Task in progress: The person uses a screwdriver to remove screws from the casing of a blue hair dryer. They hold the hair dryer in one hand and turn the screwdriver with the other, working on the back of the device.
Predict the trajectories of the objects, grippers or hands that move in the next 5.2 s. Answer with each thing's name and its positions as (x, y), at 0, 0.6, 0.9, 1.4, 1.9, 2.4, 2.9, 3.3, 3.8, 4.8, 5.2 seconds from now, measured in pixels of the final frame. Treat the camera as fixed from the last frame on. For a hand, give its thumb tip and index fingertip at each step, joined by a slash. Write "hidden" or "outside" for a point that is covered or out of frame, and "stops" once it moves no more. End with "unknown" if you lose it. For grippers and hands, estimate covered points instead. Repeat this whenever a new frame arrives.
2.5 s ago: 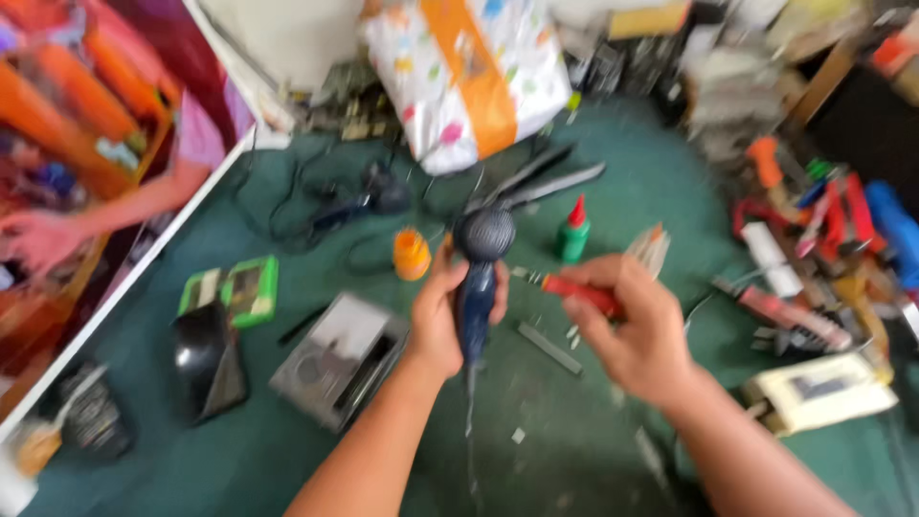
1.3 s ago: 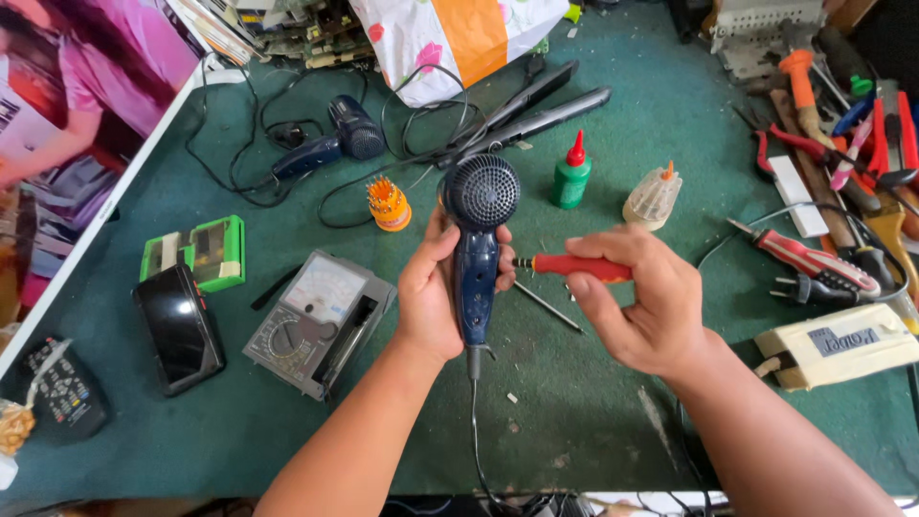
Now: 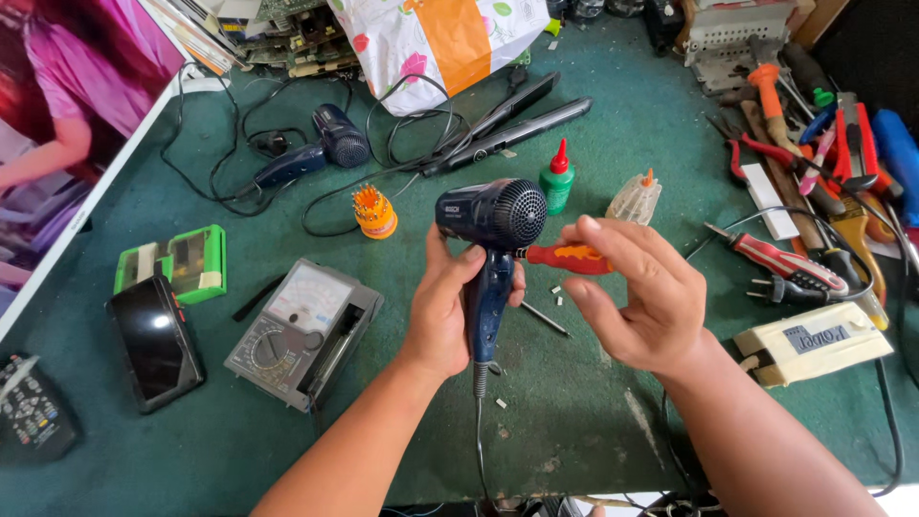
dark blue Bosch hair dryer: (491, 241) (502, 258) (498, 256) (491, 255) (459, 255) (442, 253) (451, 257) (454, 254) (458, 260) (446, 263) (455, 266)
red and orange screwdriver: (566, 257) (571, 266) (571, 270) (541, 280) (542, 276) (541, 291) (538, 292) (540, 293) (538, 299) stops
small metal screwdriver bit: hidden hidden hidden hidden (482, 266) (480, 271) (480, 275) hidden hidden (472, 290) (477, 285)
left hand: (481, 251)/(475, 224) (491, 264)/(490, 256) (486, 267)/(482, 252) (480, 262)/(480, 258) (430, 227)/(436, 223) (404, 221)/(410, 197) (420, 226)/(417, 198) (441, 243)/(404, 196) (456, 251)/(412, 205) (396, 219)/(423, 203) (415, 229)/(426, 205)
right hand: (572, 281)/(586, 227) (581, 281)/(621, 275) (587, 296)/(625, 274) (554, 304)/(568, 288) (523, 293)/(535, 265) (526, 303)/(526, 279) (522, 302)/(525, 284) (524, 301)/(526, 282) (513, 300)/(537, 300) (519, 314)/(528, 289) (518, 312)/(523, 287)

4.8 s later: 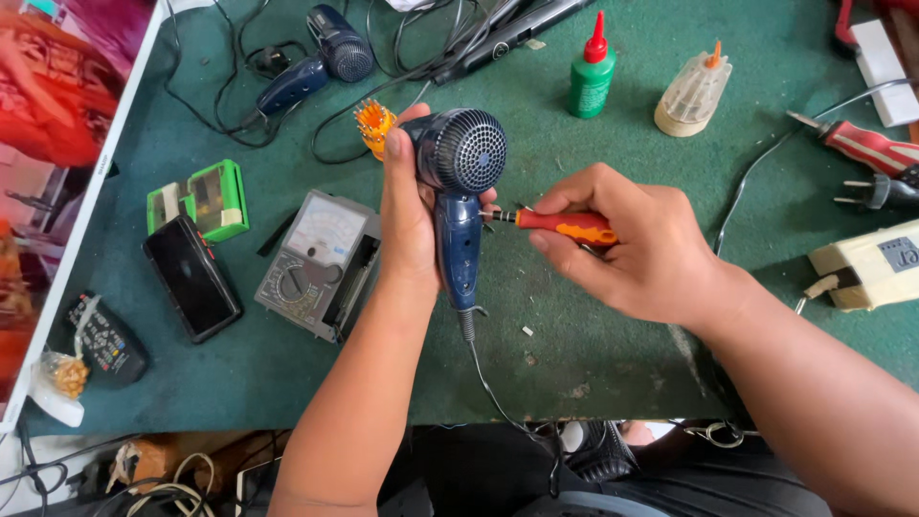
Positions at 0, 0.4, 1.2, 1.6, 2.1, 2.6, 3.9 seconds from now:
dark blue Bosch hair dryer: (458, 184) (467, 187) (463, 177) (465, 186) (477, 197) stops
left hand: (393, 136)/(429, 114) (414, 146)/(431, 116) (436, 152)/(409, 111) (418, 134)/(428, 115) (424, 134)/(455, 133) (425, 137)/(443, 131) (459, 150)/(438, 132)
right hand: (540, 238)/(550, 210) (538, 237)/(544, 208) (543, 227)/(554, 212) (543, 213)/(536, 219) (537, 230)/(543, 234) (540, 230)/(548, 233) (536, 241)/(564, 238)

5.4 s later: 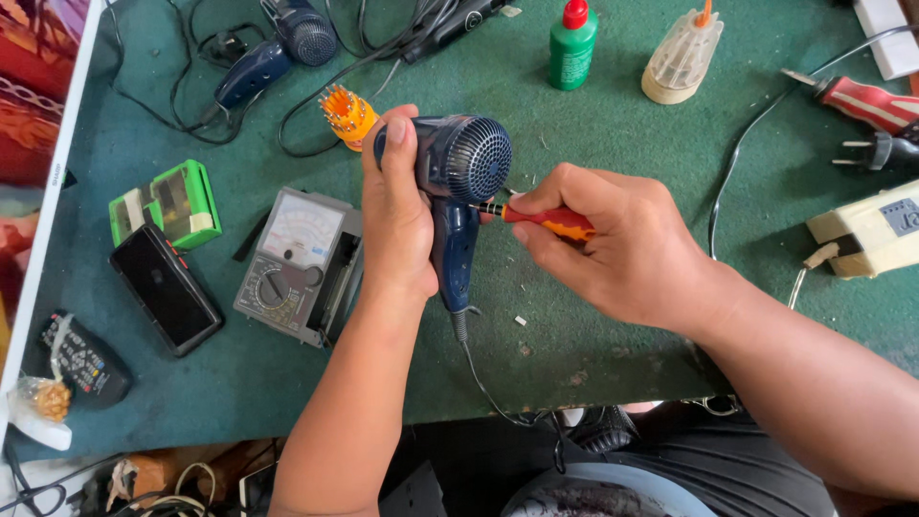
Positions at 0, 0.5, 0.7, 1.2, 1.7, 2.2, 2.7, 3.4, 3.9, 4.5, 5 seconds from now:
dark blue Bosch hair dryer: (457, 184) (455, 184) (457, 184) (464, 179) (446, 178) (457, 183) (468, 181) (474, 189) (510, 243) (503, 315) (496, 313)
red and orange screwdriver: (546, 221) (533, 215) (526, 220) (551, 224) (556, 221) (537, 215) (538, 218) (558, 241) (666, 290) (655, 388) (690, 404)
small metal screwdriver bit: (474, 205) hidden hidden hidden (476, 211) (484, 207) hidden hidden (580, 263) (603, 364) (658, 354)
left hand: (393, 123)/(417, 113) (416, 137)/(406, 116) (424, 144)/(404, 116) (434, 134)/(416, 116) (369, 124)/(405, 109) (394, 134)/(407, 112) (428, 136)/(417, 114) (447, 152)/(420, 122) (463, 181)/(474, 174) (425, 280)/(468, 248) (423, 288)/(466, 253)
right hand: (522, 230)/(529, 217) (543, 211)/(534, 208) (530, 218)/(544, 220) (537, 233)/(568, 224) (536, 231)/(528, 203) (539, 203)/(552, 251) (540, 200)/(571, 240) (540, 239)/(568, 239) (625, 297)/(632, 260) (632, 403)/(630, 367) (697, 389)/(657, 345)

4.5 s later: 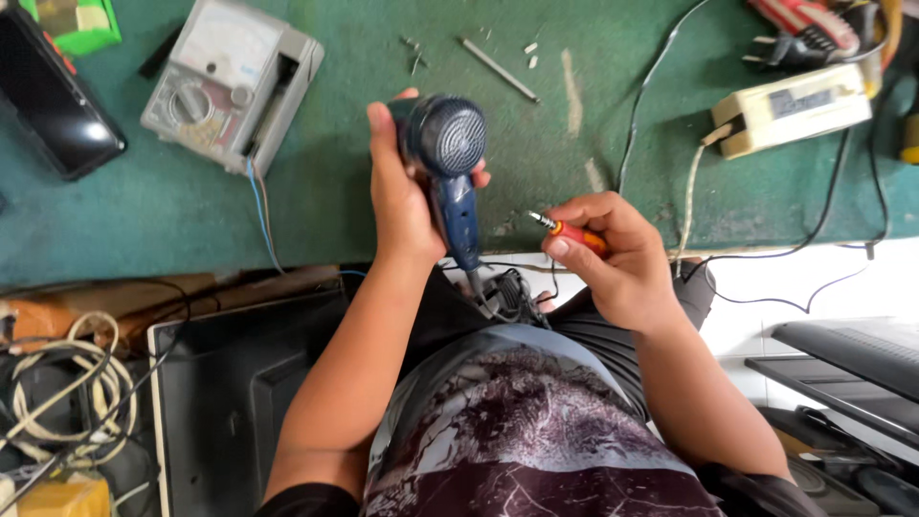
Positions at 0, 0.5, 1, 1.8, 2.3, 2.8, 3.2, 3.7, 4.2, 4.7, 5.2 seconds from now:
dark blue Bosch hair dryer: (447, 162) (438, 162) (443, 163) (437, 161) (437, 162) (448, 158) (454, 151) (457, 155) (457, 158) (456, 154) (460, 148)
red and orange screwdriver: (573, 236) (600, 240) (606, 242) (604, 205) (602, 179) (540, 195) (533, 179) (503, 177) (491, 180) (494, 182) (559, 203)
small metal screwdriver bit: (533, 214) (582, 196) (583, 201) (559, 180) (543, 166) (482, 177) hidden hidden hidden hidden hidden
left hand: (374, 105)/(418, 92) (371, 114)/(416, 97) (372, 112)/(425, 96) (365, 116)/(444, 123) (361, 120)/(419, 101) (379, 115)/(420, 97) (384, 112)/(412, 81) (404, 106)/(417, 97) (400, 114)/(413, 104) (398, 107)/(415, 100) (399, 104)/(425, 93)
right hand: (552, 248)/(555, 218) (608, 227)/(583, 189) (606, 240)/(588, 182) (601, 192)/(614, 210) (578, 203)/(587, 172) (523, 202)/(518, 183) (514, 188)/(508, 170) (509, 183)/(513, 177) (499, 180)/(519, 190) (529, 216)/(506, 204) (533, 211)/(532, 185)

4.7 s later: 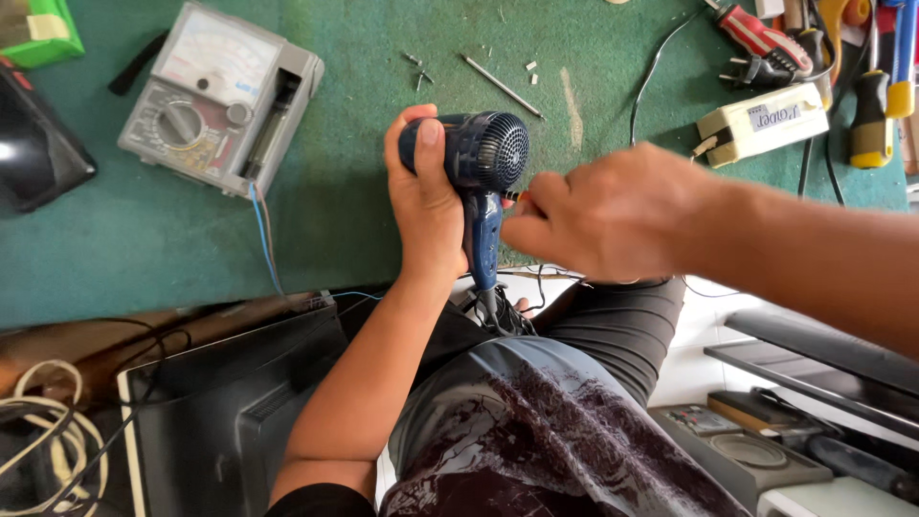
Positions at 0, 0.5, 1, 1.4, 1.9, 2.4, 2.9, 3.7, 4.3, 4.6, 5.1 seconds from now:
dark blue Bosch hair dryer: (475, 169) (479, 164) (479, 163) (472, 155) (492, 122) (510, 131) (510, 131) (510, 131) (484, 117) (482, 149) (495, 152)
red and orange screwdriver: (520, 197) (601, 217) (553, 188) (617, 172) (675, 207) (635, 256) (626, 284) (608, 285) (651, 253) (622, 236) (587, 205)
small metal screwdriver bit: hidden hidden hidden (562, 168) (625, 202) (601, 233) (575, 265) (574, 273) (598, 220) (564, 208) (537, 179)
left hand: (427, 124)/(433, 116) (429, 120)/(444, 109) (438, 121)/(436, 109) (422, 113)/(420, 106) (486, 111)/(438, 53) (606, 264)/(610, 251) (572, 268)/(570, 257) (575, 263)/(571, 256) (511, 177)/(481, 151) (459, 175)/(495, 170) (472, 178)/(504, 178)
right hand: (555, 229)/(534, 218) (575, 225)/(573, 200) (519, 187)/(528, 183) (575, 172)/(580, 169) (639, 206)/(630, 200) (603, 261)/(592, 258) (602, 289)/(599, 268) (588, 300)/(581, 280) (624, 263)/(630, 232) (595, 236)/(606, 215) (570, 201)/(571, 193)

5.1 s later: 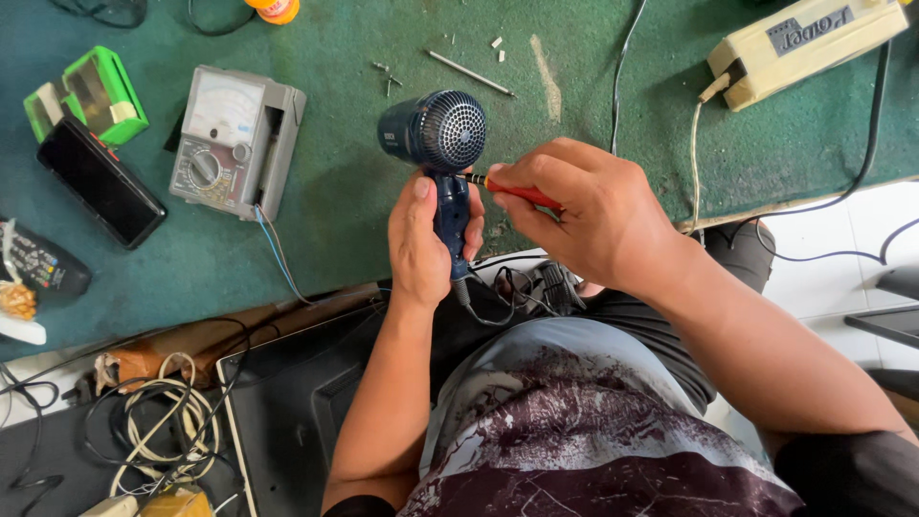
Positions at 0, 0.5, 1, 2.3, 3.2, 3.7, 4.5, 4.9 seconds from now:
red and orange screwdriver: (520, 192) (516, 184) (498, 181) (500, 185) (520, 175) (512, 178) (551, 193) (528, 197)
small metal screwdriver bit: (461, 175) (459, 172) hidden hidden hidden hidden (482, 178) (469, 181)
left hand: (423, 179)/(466, 170) (429, 181)/(470, 207) (439, 176)/(468, 204) (449, 187)/(471, 209) (443, 177)/(469, 199) (443, 183)/(470, 219) (436, 185)/(474, 185) (436, 188)/(469, 202)
right hand: (504, 191)/(497, 184) (501, 191)/(495, 173) (496, 187)/(490, 182) (510, 175)/(537, 196) (508, 180)/(510, 177) (523, 190)/(514, 157) (527, 206)/(528, 180) (508, 204)/(516, 186)

